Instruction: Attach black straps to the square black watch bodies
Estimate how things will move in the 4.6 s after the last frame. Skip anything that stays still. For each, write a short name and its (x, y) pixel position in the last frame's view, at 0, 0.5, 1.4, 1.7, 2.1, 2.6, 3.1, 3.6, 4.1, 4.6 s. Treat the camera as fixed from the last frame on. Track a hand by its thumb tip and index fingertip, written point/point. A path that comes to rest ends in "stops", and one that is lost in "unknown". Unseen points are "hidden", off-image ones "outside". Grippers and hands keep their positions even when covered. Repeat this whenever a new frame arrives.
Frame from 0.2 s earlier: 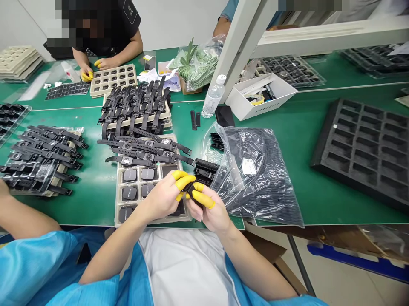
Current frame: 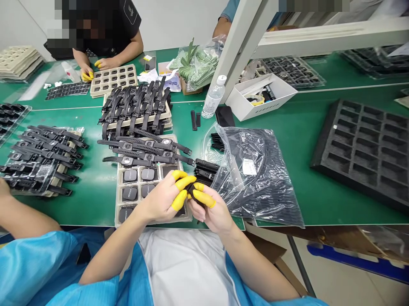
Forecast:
square black watch body: (189, 187) (185, 187) (184, 190) (170, 176) (187, 185) (188, 186) (189, 189) (191, 193) (190, 192) (159, 170)
black watch strap: (196, 196) (195, 197) (203, 202) (184, 191) hidden hidden hidden hidden hidden (134, 164)
black watch strap: hidden hidden hidden hidden (193, 205) (192, 206) (190, 202) (194, 207) (191, 215) (181, 175)
left hand: (184, 195)/(199, 181) (184, 194)/(196, 183) (189, 196)/(193, 185) (173, 180)/(170, 175) (185, 189)/(197, 178) (181, 190)/(198, 179) (183, 192)/(199, 181) (188, 199)/(199, 185) (190, 199)/(201, 184) (143, 169)/(152, 170)
right hand: (194, 189)/(194, 198) (192, 189)/(192, 199) (198, 190)/(192, 195) (193, 199)/(196, 210) (194, 193)/(193, 199) (193, 192)/(194, 199) (194, 191)/(194, 197) (193, 191)/(193, 197) (195, 191)/(194, 198) (193, 180)/(191, 183)

